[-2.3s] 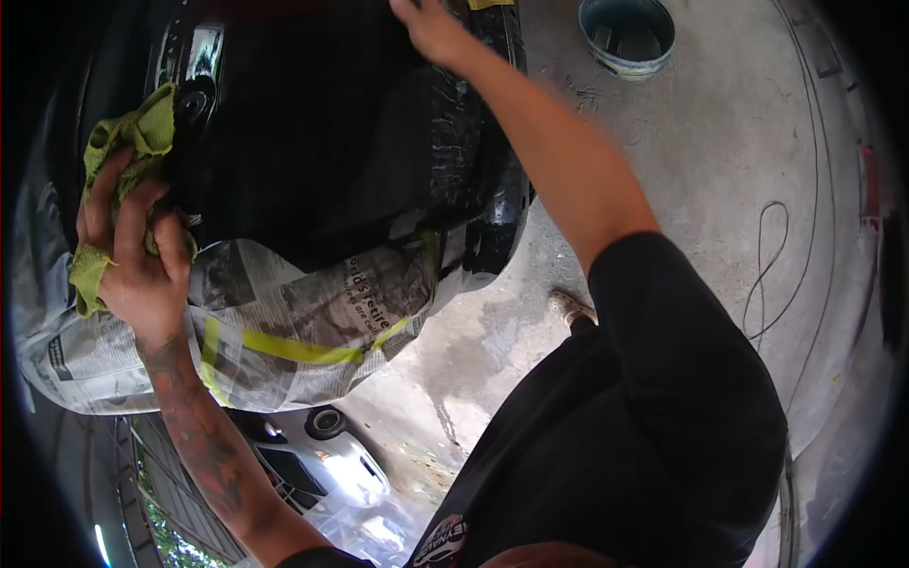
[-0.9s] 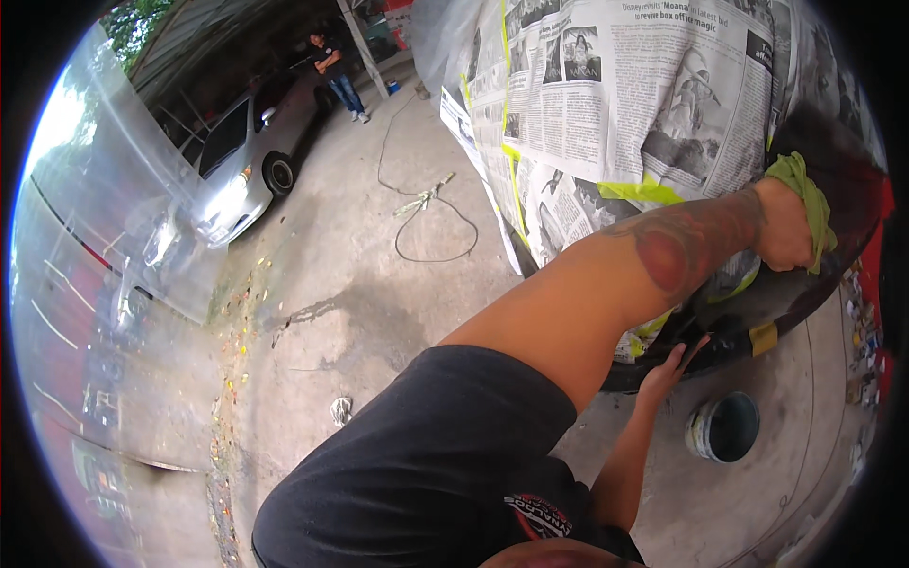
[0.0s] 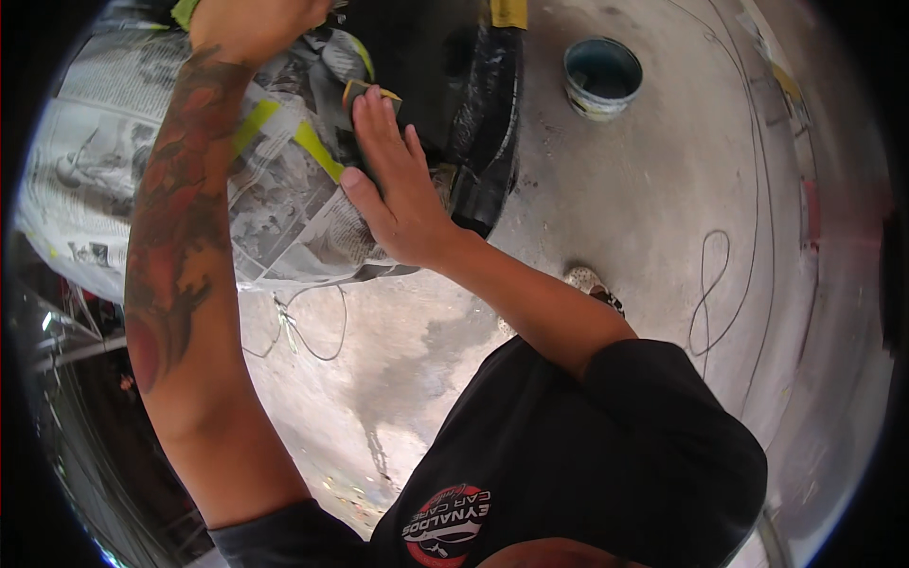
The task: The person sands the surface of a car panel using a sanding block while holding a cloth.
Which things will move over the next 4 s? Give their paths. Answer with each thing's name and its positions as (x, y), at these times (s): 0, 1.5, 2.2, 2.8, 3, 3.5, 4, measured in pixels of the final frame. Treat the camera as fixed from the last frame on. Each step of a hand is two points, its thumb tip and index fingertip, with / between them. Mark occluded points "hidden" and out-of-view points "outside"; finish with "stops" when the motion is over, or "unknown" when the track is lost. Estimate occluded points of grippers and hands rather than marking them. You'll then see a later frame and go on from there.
green cloth: (185, 11) outside outside outside outside outside hidden
yellow sanding block with grey sandpaper: (369, 116) (460, 136) (435, 126) (428, 128) (397, 114) (384, 122) (382, 118)
right hand: (347, 176)/(372, 99) (447, 122)/(449, 120) (421, 129)/(431, 133) (400, 164)/(424, 120) (375, 163)/(401, 110) (366, 177)/(375, 112) (359, 172)/(372, 103)

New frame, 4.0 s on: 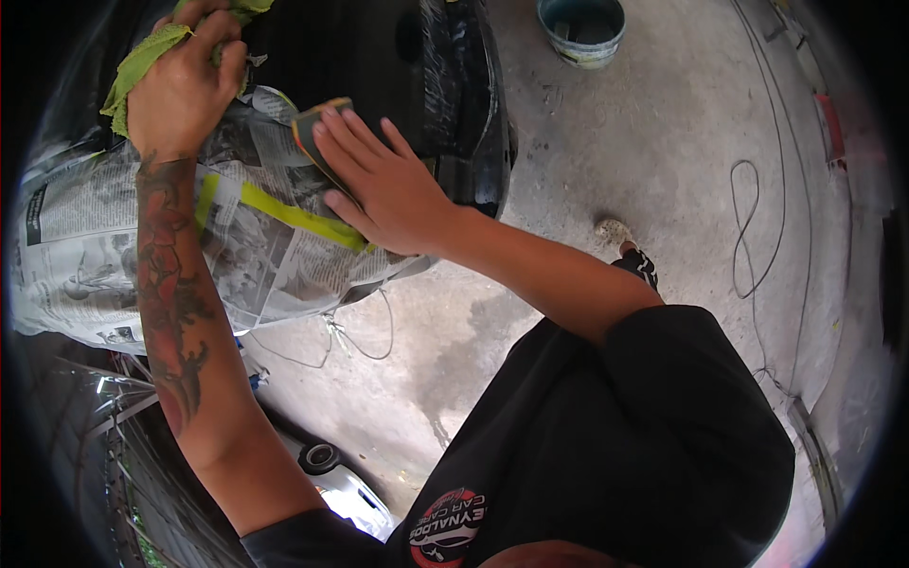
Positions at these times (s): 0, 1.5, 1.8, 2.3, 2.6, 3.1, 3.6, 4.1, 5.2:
yellow sanding block with grey sandpaper: (331, 141) (408, 124) (413, 53) (374, 67) (341, 13) (302, 21) (305, 78) (334, 82) outside
right hand: (325, 199)/(316, 130) (390, 131)/(414, 111) (400, 75)/(418, 56) (353, 102)/(365, 59) (301, 75)/(317, 20) (268, 87)/(283, 25) (280, 121)/(286, 49) (315, 131)/(319, 57) (352, 12)/outside

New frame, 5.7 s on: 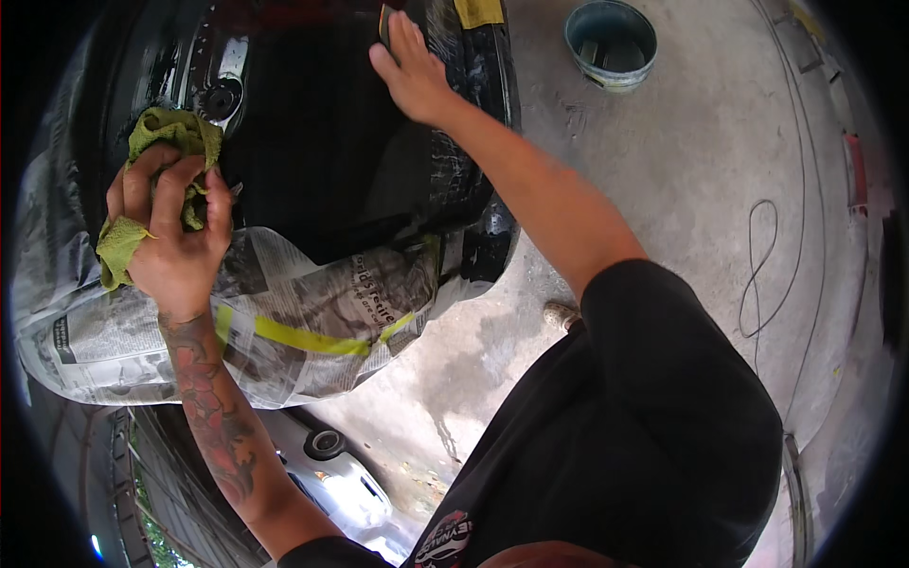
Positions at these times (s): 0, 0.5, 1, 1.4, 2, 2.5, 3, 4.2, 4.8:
green cloth: (159, 168) (162, 171) (160, 186) (162, 186) (164, 178) (157, 182) (153, 185) (140, 194) (150, 191)
yellow sanding block with grey sandpaper: (391, 28) (398, 25) (400, 74) (407, 158) (410, 49) (410, 197) (408, 200) (290, 192) (268, 160)
right hand: (362, 74)/(393, 28) (370, 64)/(399, 25) (380, 110)/(406, 66) (400, 197)/(415, 141) (400, 78)/(418, 46) (402, 246)/(413, 189) (392, 246)/(404, 192) (288, 273)/(283, 190) (264, 232)/(266, 146)

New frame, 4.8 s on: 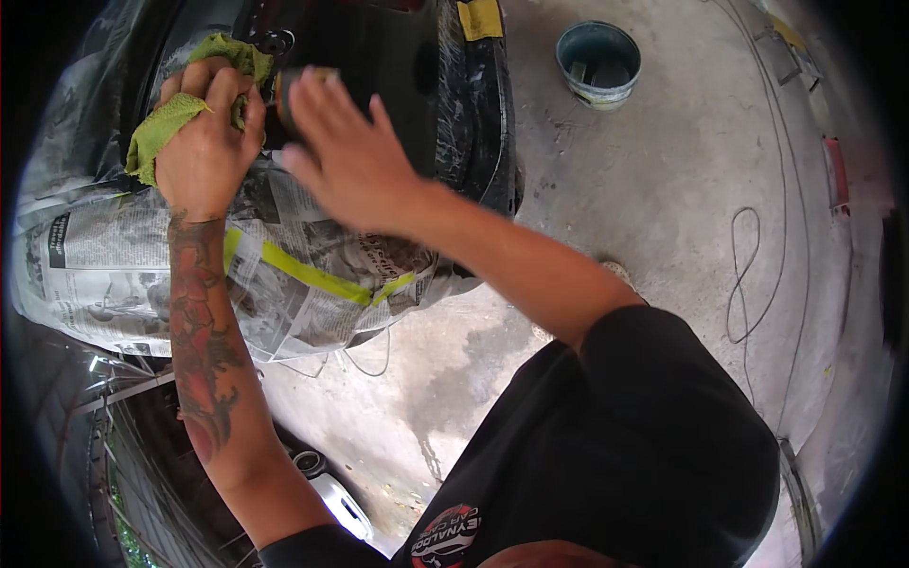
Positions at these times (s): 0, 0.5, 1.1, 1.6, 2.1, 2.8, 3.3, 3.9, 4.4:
green cloth: (196, 97) (202, 90) (202, 95) (202, 97) (203, 96) (206, 90) (205, 86) (214, 80) (209, 87)
yellow sanding block with grey sandpaper: (307, 99) (323, 25) (329, 55) (350, 88) (361, 104) (381, 61) (396, 47) (420, 21) (422, 13)
left hand: (247, 91)/(239, 83) (244, 87)/(241, 80) (248, 92)/(241, 86) (247, 95)/(241, 86) (247, 98)/(241, 90) (251, 98)/(245, 89) (243, 95)/(242, 82) (246, 94)/(245, 82) (234, 104)/(235, 91)
right hand: (289, 163)/(305, 89) (289, 61)/(324, 8) (300, 105)/(328, 47) (326, 148)/(350, 80) (344, 167)/(362, 99) (359, 108)/(385, 56) (376, 81)/(402, 42) (404, 38)/(426, 16) (410, 26)/(424, 7)

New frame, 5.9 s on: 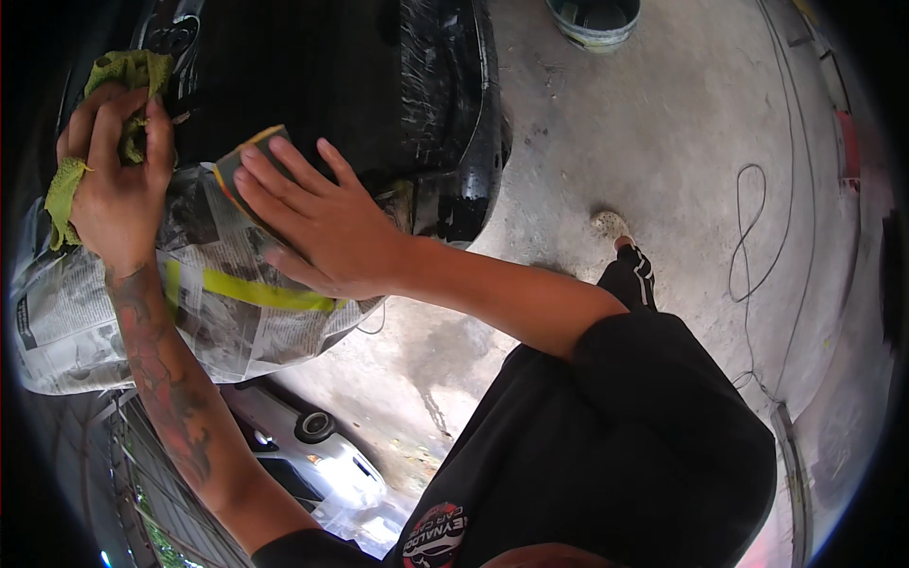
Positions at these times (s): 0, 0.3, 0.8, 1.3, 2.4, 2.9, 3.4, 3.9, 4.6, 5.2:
green cloth: (114, 114) (113, 115) (113, 114) (106, 113) (89, 132) (105, 124) (101, 131) (118, 61) hidden hidden
yellow sanding block with grey sandpaper: (260, 173) (367, 133) (342, 171) (367, 163) (260, 202) (378, 143) (356, 12) outside outside outside
left hand: (141, 105)/(137, 99) (141, 103)/(137, 100) (145, 99)/(138, 88) (149, 91)/(141, 86) (150, 85)/(139, 82) (148, 97)/(139, 93) (173, 105)/(133, 96) (197, 59)/(149, 35) unknown
right hand: (270, 260)/(253, 171) (360, 184)/(372, 125) (315, 231)/(342, 158) (343, 202)/(371, 145) (265, 277)/(251, 193) (357, 165)/(384, 128) (338, 33)/outside (275, 17)/outside outside outside

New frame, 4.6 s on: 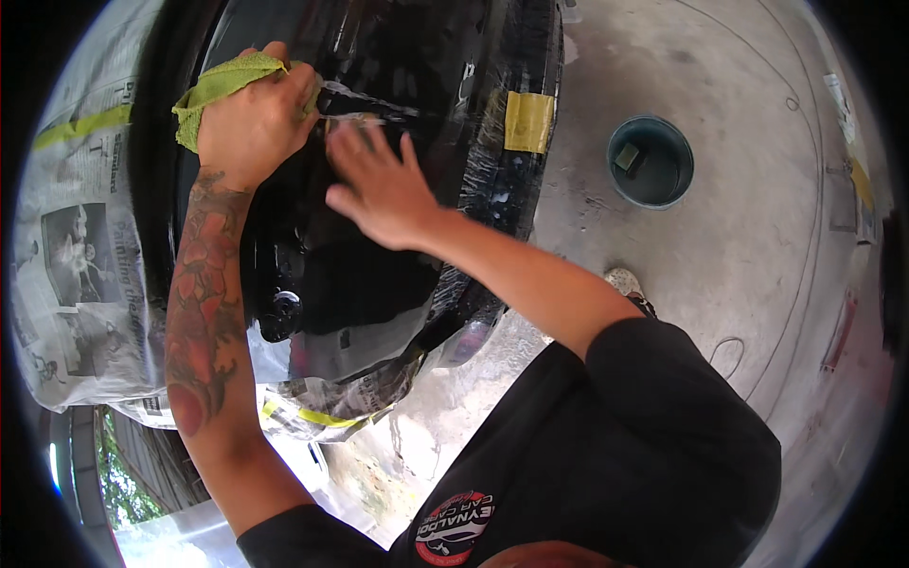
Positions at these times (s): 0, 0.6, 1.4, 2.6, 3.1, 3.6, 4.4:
green cloth: (234, 88) (215, 193) (247, 366) stops
yellow sanding block with grey sandpaper: (355, 142) (366, 99) (367, 133) (404, 136) (422, 126) (427, 127) (347, 209)
left hand: (302, 101)/(294, 88) (255, 191)/(241, 192) (280, 360)/(265, 363) (280, 359)/(264, 363) unknown
right hand: (329, 198)/(336, 139) (338, 154)/(350, 98) (347, 161)/(353, 104) (387, 197)/(397, 143) (402, 157)/(416, 107) (402, 172)/(414, 124) (330, 268)/(333, 201)

